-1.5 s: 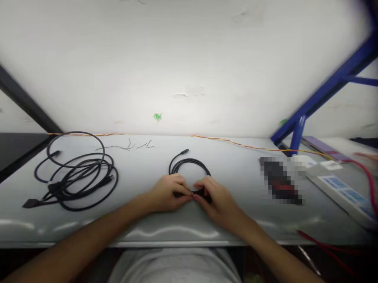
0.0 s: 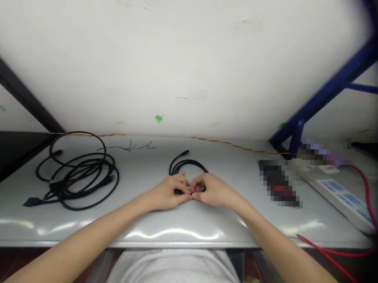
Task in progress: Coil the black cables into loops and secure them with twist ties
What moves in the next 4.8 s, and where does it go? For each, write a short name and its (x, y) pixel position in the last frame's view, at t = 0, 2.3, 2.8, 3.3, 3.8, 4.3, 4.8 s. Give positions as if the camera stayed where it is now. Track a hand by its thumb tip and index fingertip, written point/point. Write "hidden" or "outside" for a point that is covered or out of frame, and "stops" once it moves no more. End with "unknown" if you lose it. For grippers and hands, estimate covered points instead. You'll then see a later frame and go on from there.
black cable: (190, 175) (194, 184) stops
thin black twist tie: (152, 148) (151, 151) (171, 141) (188, 153) (192, 154) (192, 157) (190, 159)
left hand: (193, 199)/(193, 203) (181, 173)/(189, 162) (180, 173)/(189, 164) (180, 172)/(192, 161) (180, 171)/(194, 161) (181, 170)/(195, 162) (182, 170)/(193, 167)
right hand: (195, 196)/(193, 195) (156, 150)/(157, 148) (173, 144)/(173, 144) (193, 158)/(185, 154) (198, 159)/(182, 149) (200, 160)/(186, 154) (195, 158)/(186, 152)

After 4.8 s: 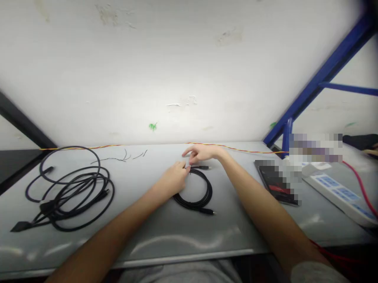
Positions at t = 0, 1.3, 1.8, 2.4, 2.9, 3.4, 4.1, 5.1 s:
left hand: (181, 177)/(191, 173) (181, 176)/(190, 172) (180, 177)/(190, 173) (183, 176)/(190, 172) (184, 174)/(190, 172) (192, 173)/(189, 173) stops
right hand: (193, 164)/(183, 158) (198, 167)/(197, 168) (196, 167)/(194, 168) (193, 175)/(189, 171) (194, 173)/(190, 172) (196, 173)/(192, 175) (196, 172)/(190, 169) (196, 172)/(190, 168)

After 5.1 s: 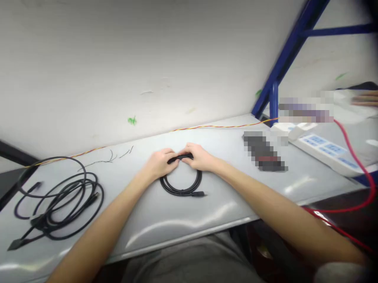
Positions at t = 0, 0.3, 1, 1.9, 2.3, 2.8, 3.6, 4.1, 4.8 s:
right hand: (183, 159)/(177, 157) (183, 160)/(178, 157) (184, 159)/(182, 160) (184, 159)/(178, 157) (184, 159)/(178, 158) (185, 160)/(180, 161) (185, 160)/(180, 161) (185, 160)/(180, 160) (184, 161)/(184, 159)

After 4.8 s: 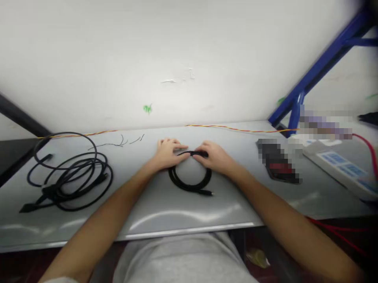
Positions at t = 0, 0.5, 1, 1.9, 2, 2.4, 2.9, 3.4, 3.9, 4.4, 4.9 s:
black cable: (190, 171) (193, 160) (192, 161) (199, 170) (199, 164) (204, 140) stops
black cable: (70, 169) (70, 169) (70, 169) (70, 169) (70, 169) (70, 169) (70, 169) (73, 171) (52, 174) (93, 133) (169, 171)
left hand: (190, 154)/(188, 150) (187, 141)/(185, 152) (182, 141)/(187, 152) (193, 186)/(195, 184) (197, 180)/(196, 177) (214, 153)/(209, 150) (63, 189)/(37, 161) (65, 185)/(54, 161) (41, 132)/(15, 138) (68, 95)/(19, 108) (159, 171)/(147, 180)
right hand: (195, 156)/(194, 154) (202, 145)/(200, 141) (199, 146)/(196, 142) (219, 128)/(216, 121) (224, 126)/(221, 120) (229, 128)/(225, 122) (181, 151)/(172, 147) (115, 189)/(104, 188) (136, 184)/(128, 176) (138, 176)/(135, 184) (180, 157)/(181, 161)

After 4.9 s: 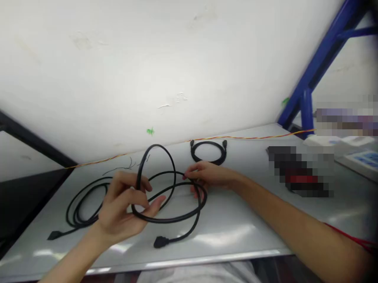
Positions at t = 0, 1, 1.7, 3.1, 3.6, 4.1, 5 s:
black cable: (168, 195) (161, 197) (175, 203) (186, 183) (182, 184) (181, 186) (179, 186)
left hand: (157, 197)/(144, 208) (134, 196)/(128, 185) (163, 215)/(160, 196) (173, 187)/(175, 174) (167, 189)/(174, 172) (165, 192)/(175, 180) (164, 219)/(165, 217)
right hand: (182, 177)/(185, 180) (190, 173)/(191, 171) (187, 161)/(184, 163) (210, 160)/(206, 155) (199, 165)/(198, 170) (195, 202)/(192, 201) (182, 205)/(181, 205)

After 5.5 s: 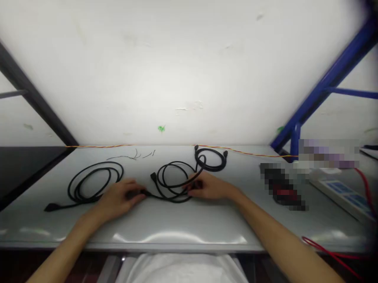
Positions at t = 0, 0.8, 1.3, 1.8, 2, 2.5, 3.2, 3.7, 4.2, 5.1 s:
black cable: (178, 180) (171, 157) (180, 152) (174, 153) (175, 160) (175, 167) (180, 179) (178, 178) (180, 181) (181, 199)
left hand: (144, 195)/(146, 191) (148, 125)/(150, 124) (194, 112)/(194, 116) (154, 97)/(156, 104) (157, 121)/(160, 126) (164, 158)/(163, 158) (155, 174)/(156, 154) (188, 169)/(183, 164) (168, 188)/(171, 169) (170, 184)/(177, 175)
right hand: (190, 195)/(183, 191) (196, 170)/(192, 169) (213, 126)/(224, 104) (199, 142)/(195, 154) (205, 130)/(204, 134) (185, 145)/(185, 145) (208, 154)/(203, 151) (217, 162)/(213, 160) (200, 144)/(194, 142) (179, 171)/(177, 171)

